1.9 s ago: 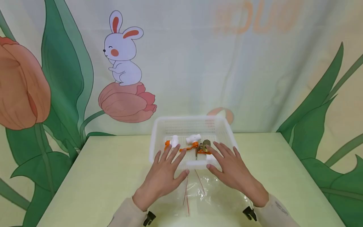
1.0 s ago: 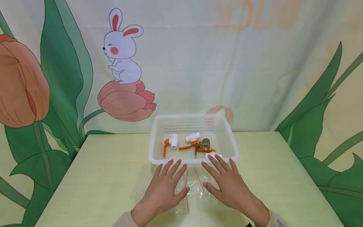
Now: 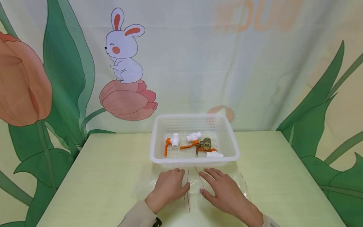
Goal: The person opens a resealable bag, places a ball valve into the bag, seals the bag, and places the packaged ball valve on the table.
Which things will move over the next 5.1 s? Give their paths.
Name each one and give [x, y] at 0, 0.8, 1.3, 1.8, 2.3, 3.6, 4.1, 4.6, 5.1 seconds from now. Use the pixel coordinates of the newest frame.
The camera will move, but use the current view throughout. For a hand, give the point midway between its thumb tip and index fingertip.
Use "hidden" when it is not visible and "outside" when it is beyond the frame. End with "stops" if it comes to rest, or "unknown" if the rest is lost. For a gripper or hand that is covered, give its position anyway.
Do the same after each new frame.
clear resealable bag with red strip: [162, 184] [162, 184] [162, 183] [160, 180] [161, 180] [165, 179] [167, 179] [169, 178] [174, 178]
left hand: [181, 174] [180, 176] [176, 173] [175, 171] [174, 169] [181, 161] [186, 160] [183, 161] [175, 159]
right hand: [194, 174] [194, 174] [194, 174] [193, 170] [189, 164] [187, 159] [187, 158] [190, 160] [194, 159]

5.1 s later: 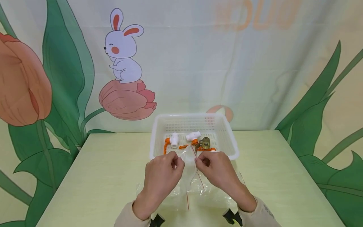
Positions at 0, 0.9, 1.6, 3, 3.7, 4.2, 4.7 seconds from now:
clear resealable bag with red strip: [172, 177] [174, 175] [163, 170] [141, 161] [144, 161] [151, 162] [156, 165]
left hand: [174, 158] [168, 158] [163, 156] [142, 143] [144, 143] [152, 146] [157, 149]
right hand: [193, 158] [192, 156] [190, 146] [201, 128] [194, 135] [192, 138] [191, 143]

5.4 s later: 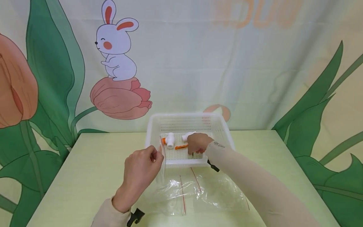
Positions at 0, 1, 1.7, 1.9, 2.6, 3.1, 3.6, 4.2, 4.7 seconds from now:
clear resealable bag with red strip: [154, 170] [154, 171] [152, 172] [152, 172] [155, 172] [157, 170] [159, 168] [162, 167] [163, 166]
brass ball valve with brown handle: [197, 149] [196, 145] [200, 142] [202, 143] [202, 134] [206, 131] [207, 124] [199, 125] [186, 138]
left hand: [156, 152] [156, 153] [153, 154] [153, 154] [156, 152] [157, 152] [158, 151] [164, 149] [167, 147]
right hand: [187, 148] [191, 144] [196, 135] [198, 132] [198, 125] [203, 122] [204, 113] [203, 108] [195, 111]

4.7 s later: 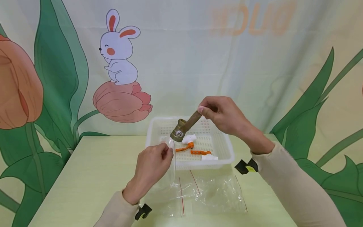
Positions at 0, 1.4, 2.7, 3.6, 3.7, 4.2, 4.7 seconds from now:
clear resealable bag with red strip: [162, 167] [160, 167] [154, 165] [151, 163] stops
brass ball valve with brown handle: [182, 129] [181, 138] [176, 151] [174, 153] [174, 153] [173, 156] [173, 160]
right hand: [194, 113] [189, 121] [183, 133] [186, 135] [186, 136] [183, 141] [178, 147]

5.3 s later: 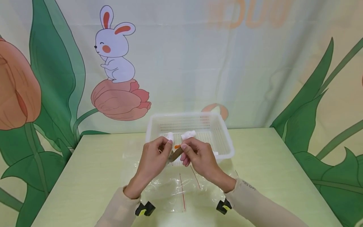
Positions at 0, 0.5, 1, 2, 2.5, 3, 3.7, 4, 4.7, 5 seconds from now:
clear resealable bag with red strip: [148, 161] [145, 158] [149, 160] [161, 162] [164, 161] [170, 160] [178, 159] [180, 159] [180, 156] [181, 155]
brass ball valve with brown handle: [173, 156] [174, 154] [173, 155] [176, 156] [176, 155] [178, 155] [181, 159] [180, 170] [178, 169] [181, 170]
right hand: [177, 144] [179, 142] [177, 143] [180, 150] [182, 157] [187, 155] [188, 152] [188, 150] [189, 146] [186, 145]

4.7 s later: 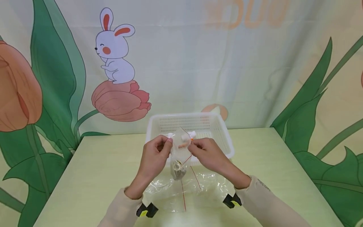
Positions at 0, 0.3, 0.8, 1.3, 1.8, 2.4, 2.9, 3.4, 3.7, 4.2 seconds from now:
clear resealable bag with red strip: [180, 156] [181, 155] [180, 155] [177, 153] [174, 152] [177, 150] [179, 149] [181, 151] stops
brass ball valve with brown handle: [178, 170] [181, 171] [178, 169] [174, 167] [172, 165] [177, 165] [190, 165] [192, 164] stops
left hand: [169, 140] [171, 139] [171, 140] [169, 137] [167, 135] [167, 135] [166, 137] [168, 134] [180, 129] [187, 132]
right hand: [189, 146] [186, 146] [187, 147] [181, 152] [181, 152] [186, 141] [188, 135] [192, 133] stops

